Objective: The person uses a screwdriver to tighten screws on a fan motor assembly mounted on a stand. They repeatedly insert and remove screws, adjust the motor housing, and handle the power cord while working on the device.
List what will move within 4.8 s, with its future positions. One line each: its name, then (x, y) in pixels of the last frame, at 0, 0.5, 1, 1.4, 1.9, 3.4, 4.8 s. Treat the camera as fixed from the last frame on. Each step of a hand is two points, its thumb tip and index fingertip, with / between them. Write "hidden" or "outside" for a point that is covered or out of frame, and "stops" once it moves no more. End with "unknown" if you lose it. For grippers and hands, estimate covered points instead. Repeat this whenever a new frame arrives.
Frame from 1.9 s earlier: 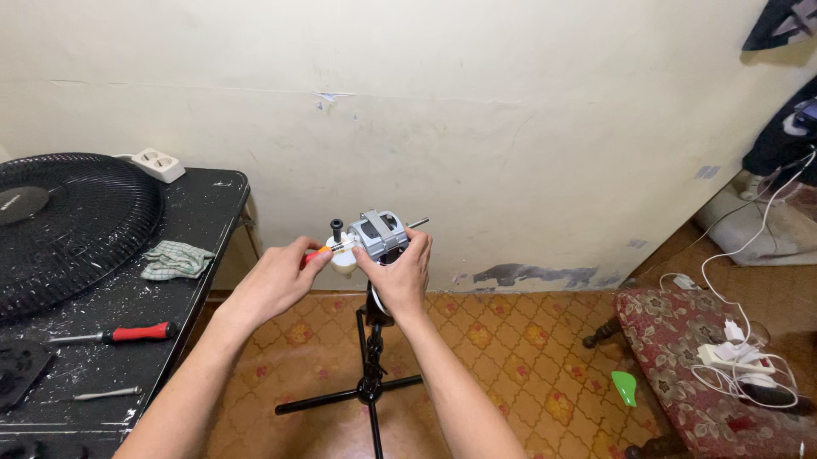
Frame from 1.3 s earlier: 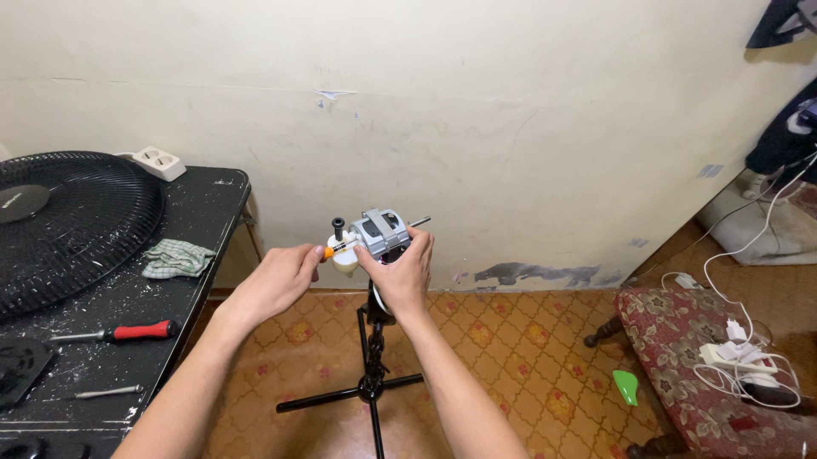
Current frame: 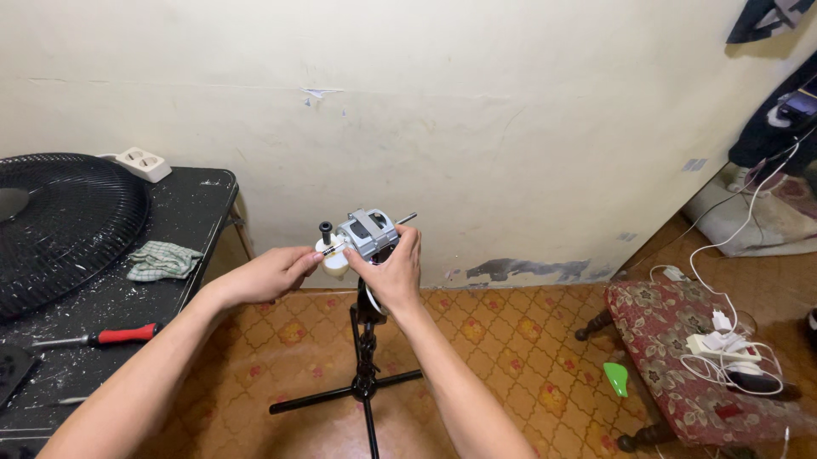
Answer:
red and orange screwdriver: (317, 256) (315, 257) (263, 255) (315, 263) (307, 268) (181, 380) (238, 346)
left hand: (319, 255)/(312, 273) (321, 259)/(307, 264) (297, 282)/(285, 263) (353, 295)/(330, 252) (329, 270)/(318, 274) outside (204, 353)/(213, 346)
right hand: (347, 252)/(394, 231) (347, 252)/(394, 229) (373, 275)/(406, 215) (404, 278)/(417, 240) (422, 279)/(421, 265) (177, 388)/(178, 388) (212, 362)/(198, 344)

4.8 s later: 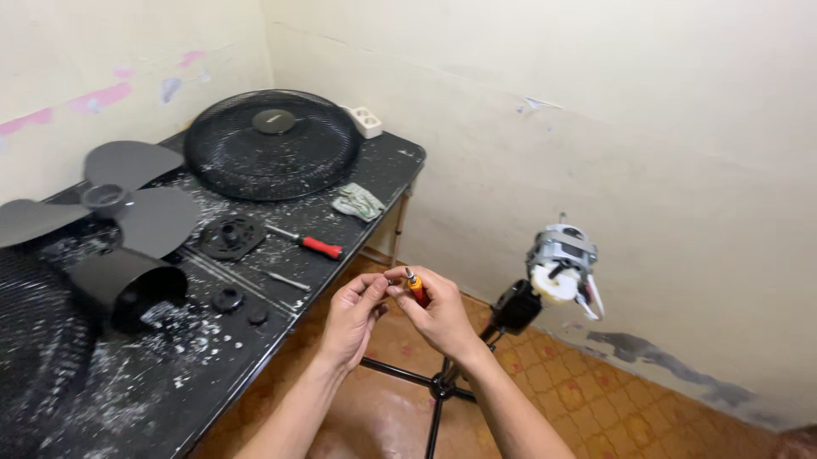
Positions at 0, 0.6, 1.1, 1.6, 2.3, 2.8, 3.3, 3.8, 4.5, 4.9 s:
red and orange screwdriver: (417, 289) (542, 318) (573, 328) (599, 387) (563, 353) (598, 357) (607, 365) (605, 364) (556, 332) (577, 326)
fan motor assembly on black stand: (560, 261) (560, 261) (560, 261) (560, 261) (560, 261) (560, 261) (540, 252) (516, 243) (556, 261) (562, 254)
small silver screw: (387, 283) (456, 297) (521, 310) (515, 310) (528, 334) (556, 338) (567, 349) (566, 344) hidden hidden
left hand: (379, 283)/(386, 281) (467, 263)/(498, 272) (483, 249)/(550, 241) (470, 246)/(554, 239) (493, 264)/(572, 270) (477, 291)/(473, 277) (516, 311)/(513, 286) (515, 295)/(482, 278) (535, 276)/(507, 216) (543, 262)/(511, 234)
right hand: (395, 292)/(391, 273) (516, 310)/(516, 299) (551, 319)/(541, 299) (581, 365)/(552, 338) (532, 343)/(531, 320) (565, 341)/(563, 338) (576, 349)/(573, 354) (572, 349)/(571, 346) (531, 318)/(527, 315) (552, 306)/(550, 300)

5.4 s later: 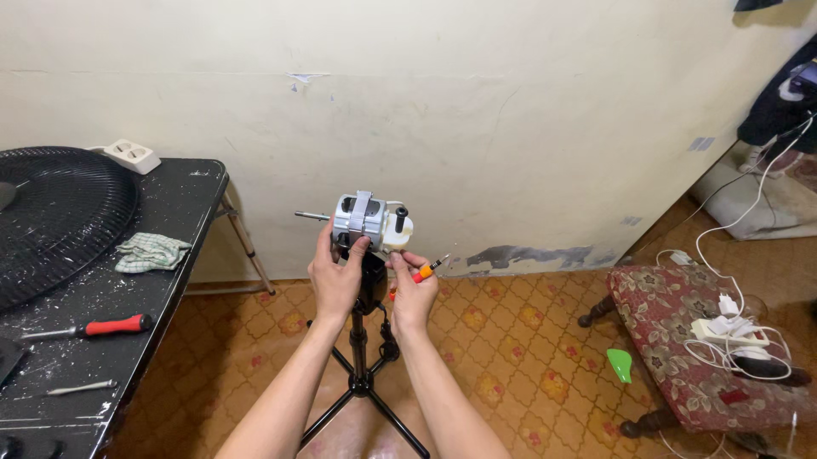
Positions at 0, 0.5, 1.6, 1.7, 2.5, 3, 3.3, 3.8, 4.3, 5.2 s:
red and orange screwdriver: (423, 273) (415, 272) (404, 270) (405, 274) (401, 281) (402, 282) (399, 286) (413, 288) (403, 270) (399, 265)
fan motor assembly on black stand: (366, 223) (366, 223) (354, 228) (351, 228) (336, 226) (337, 225) (333, 229) (331, 229) stops
left hand: (365, 239)/(337, 216) (369, 241)/(342, 235) (365, 262)/(336, 249) (371, 266)/(346, 254) (368, 261)/(361, 218) stops
right hand: (396, 255)/(402, 254) (392, 252)/(394, 254) (385, 258)/(385, 257) (387, 261)/(383, 256) (382, 277)/(374, 258) (381, 278)/(372, 258) (382, 281)/(375, 259) (398, 284)/(409, 286) (401, 276)/(401, 262) (398, 272)/(400, 258)

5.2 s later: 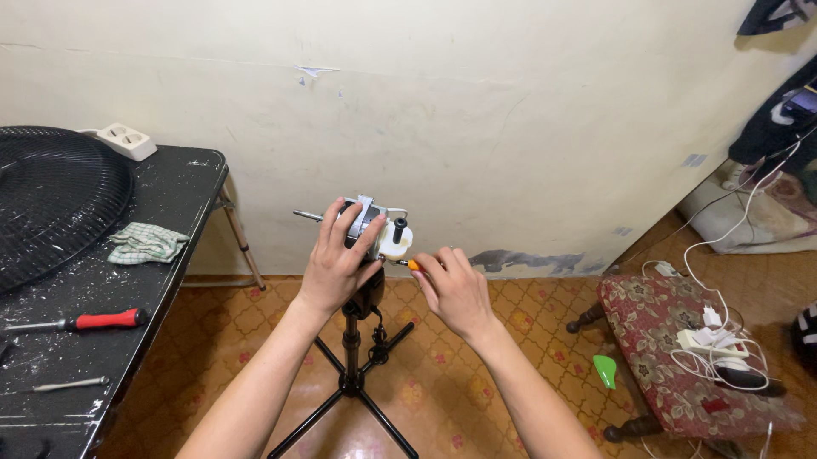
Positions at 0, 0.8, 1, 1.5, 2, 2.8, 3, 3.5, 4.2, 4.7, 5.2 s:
red and orange screwdriver: (415, 266) (423, 265) (424, 264) (426, 267) (426, 267) (427, 268) (426, 270) (408, 275) (394, 280) (401, 270) (413, 259)
fan motor assembly on black stand: (368, 229) (364, 227) (361, 227) (365, 229) (367, 230) (367, 231) (366, 231) (348, 231) (348, 222) stops
left hand: (377, 264)/(384, 218) (374, 262)/(381, 215) (374, 263)/(380, 216) (383, 267)/(381, 216) (384, 266)/(382, 219) (385, 267)/(382, 218) (384, 267)/(381, 217) (364, 283)/(361, 280) (369, 265)/(377, 271) (347, 254)/(372, 251) (360, 255)/(376, 251)
right hand: (414, 273)/(417, 259) (422, 277)/(432, 255) (428, 270)/(427, 258) (437, 270)/(434, 266) (448, 267)/(443, 264) (443, 271)/(438, 264) (439, 276)/(448, 263) (421, 286)/(432, 275) (407, 306)/(409, 283) (413, 288)/(416, 265) (433, 263)/(432, 259)

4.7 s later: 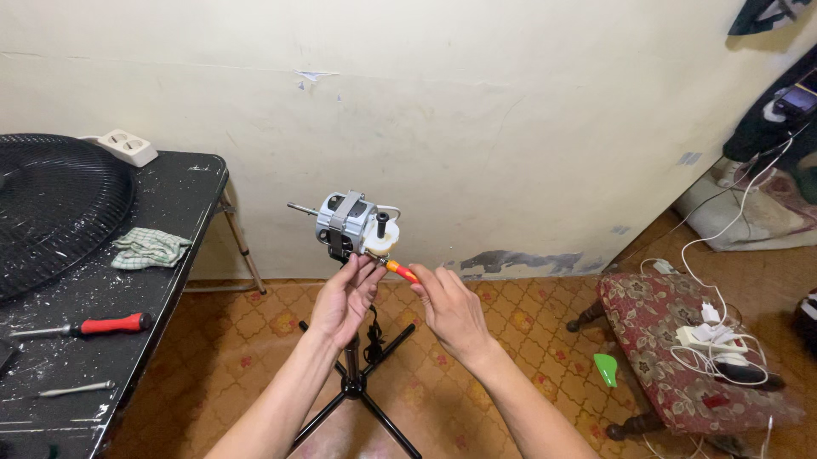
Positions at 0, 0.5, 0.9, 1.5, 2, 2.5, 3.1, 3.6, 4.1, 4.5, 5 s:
red and orange screwdriver: (401, 270) (413, 260) (411, 259) (410, 259) (405, 256) (399, 259) (406, 257) (414, 249) (418, 244) (411, 250) (407, 251)
left hand: (347, 256)/(371, 253) (360, 257)/(375, 252) (374, 259)/(378, 255) (375, 251)/(374, 248) (372, 250)/(368, 244) (335, 249)/(360, 248) (345, 244)/(368, 247) (354, 241)/(376, 244) (356, 244)/(377, 245) (375, 249)/(376, 248) (373, 247)/(372, 246)
right hand: (413, 288)/(415, 266) (432, 263)/(431, 259) (437, 254)/(431, 279) (432, 276)/(436, 259) (420, 282)/(430, 252) (427, 259)/(423, 275) (429, 259)/(427, 252) (439, 252)/(434, 254) (440, 249)/(433, 237) (440, 242)/(436, 272) (431, 264)/(430, 248)

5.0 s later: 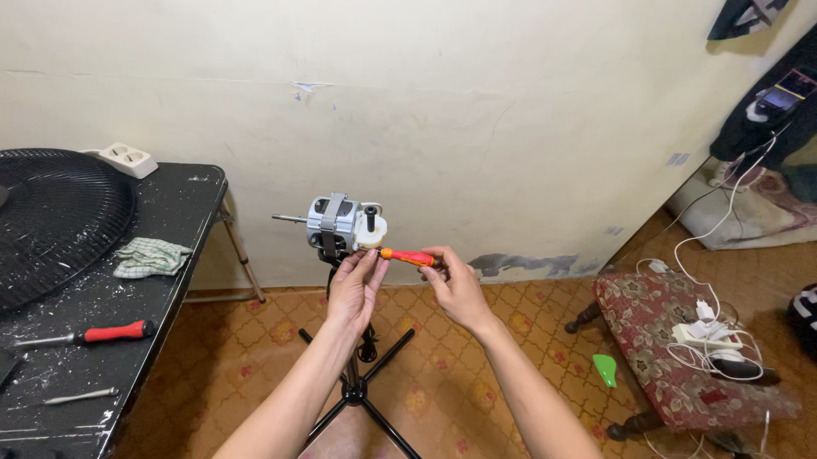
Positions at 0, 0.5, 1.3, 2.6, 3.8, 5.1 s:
red and orange screwdriver: (401, 256) (397, 259) (416, 260) (413, 278) (411, 270) (398, 272)
fan motor assembly on black stand: (340, 224) (337, 225) (357, 232) stops
left hand: (368, 253)/(367, 252) (353, 266)/(296, 219) (374, 262)/(368, 222) (370, 268)/(368, 228) (371, 267)/(368, 227) (370, 268)/(356, 224)
right hand: (424, 268)/(423, 252) (419, 268)/(420, 260) (431, 264)/(432, 258) (410, 289)/(416, 276) (417, 275)/(417, 264) (400, 282)/(409, 264)

